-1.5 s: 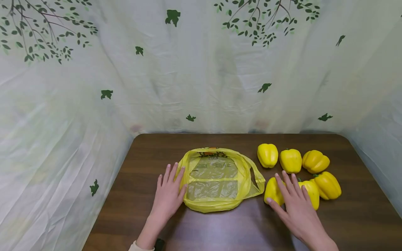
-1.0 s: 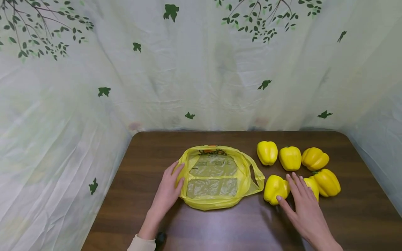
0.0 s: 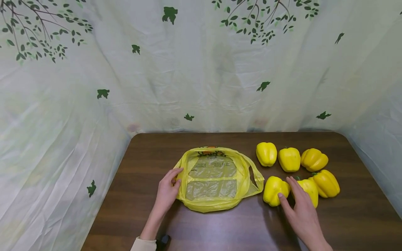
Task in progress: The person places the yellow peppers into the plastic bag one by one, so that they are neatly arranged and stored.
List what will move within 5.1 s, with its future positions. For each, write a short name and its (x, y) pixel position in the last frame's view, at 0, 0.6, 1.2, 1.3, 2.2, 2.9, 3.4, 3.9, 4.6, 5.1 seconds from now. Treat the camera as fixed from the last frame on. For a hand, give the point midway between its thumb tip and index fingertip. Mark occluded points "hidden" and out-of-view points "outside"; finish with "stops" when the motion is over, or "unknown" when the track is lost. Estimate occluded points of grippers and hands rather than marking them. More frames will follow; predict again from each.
yellow bell pepper: (275, 191) (275, 191) (273, 190) (273, 190) (273, 191) (272, 188) (265, 184) (257, 180) (248, 178) (243, 176)
right hand: (276, 184) (270, 183) (270, 185) (269, 186) (272, 186) (270, 182) (263, 178) (255, 176) (246, 174) (240, 172)

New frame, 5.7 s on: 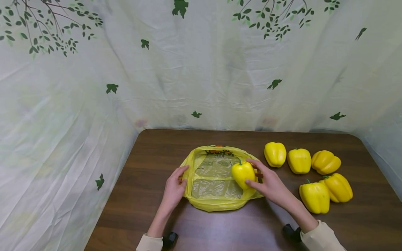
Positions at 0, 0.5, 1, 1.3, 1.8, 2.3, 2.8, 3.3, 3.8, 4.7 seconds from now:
yellow bell pepper: (243, 175) (238, 173) (233, 170) (231, 169) (229, 166) (225, 165) (220, 161) (214, 161) (211, 162) (208, 160)
right hand: (239, 171) (233, 168) (228, 165) (226, 164) (223, 162) (219, 160) (214, 158) (208, 157) (204, 158) (202, 156)

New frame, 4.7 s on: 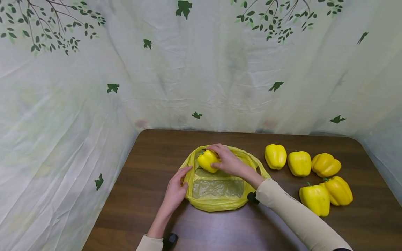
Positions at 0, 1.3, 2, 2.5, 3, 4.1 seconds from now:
right hand: (202, 157) (201, 157) (201, 158) (204, 160) (208, 162) (221, 165)

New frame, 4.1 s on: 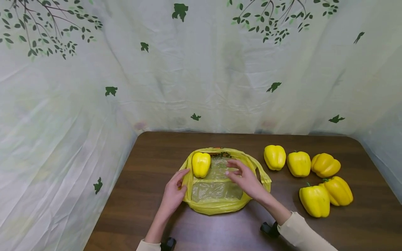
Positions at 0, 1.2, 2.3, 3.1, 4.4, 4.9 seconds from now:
right hand: (220, 167) (236, 176) (260, 181) (274, 186) (305, 189) (310, 190)

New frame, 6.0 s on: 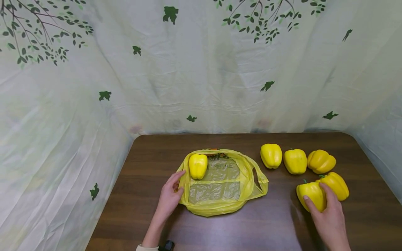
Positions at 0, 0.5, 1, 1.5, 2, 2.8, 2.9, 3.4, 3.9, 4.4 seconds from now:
yellow bell pepper: (312, 197) (311, 197) (310, 197) (309, 196) (306, 195) (306, 189) (307, 188) (303, 185) (296, 182) (292, 178)
right hand: (308, 189) (311, 189) (309, 189) (307, 188) (305, 187) (306, 183) (305, 183) (302, 178) (294, 175) (290, 171)

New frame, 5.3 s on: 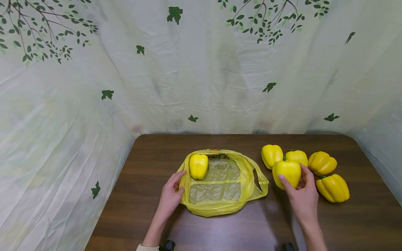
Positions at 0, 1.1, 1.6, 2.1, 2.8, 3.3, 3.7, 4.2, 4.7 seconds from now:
yellow bell pepper: (286, 174) (274, 169) (267, 169) (260, 168) (252, 168) (247, 167) (243, 165) (238, 165) (233, 166)
right hand: (285, 168) (273, 164) (265, 162) (258, 162) (249, 163) (244, 162) (239, 160) (234, 160) (229, 161)

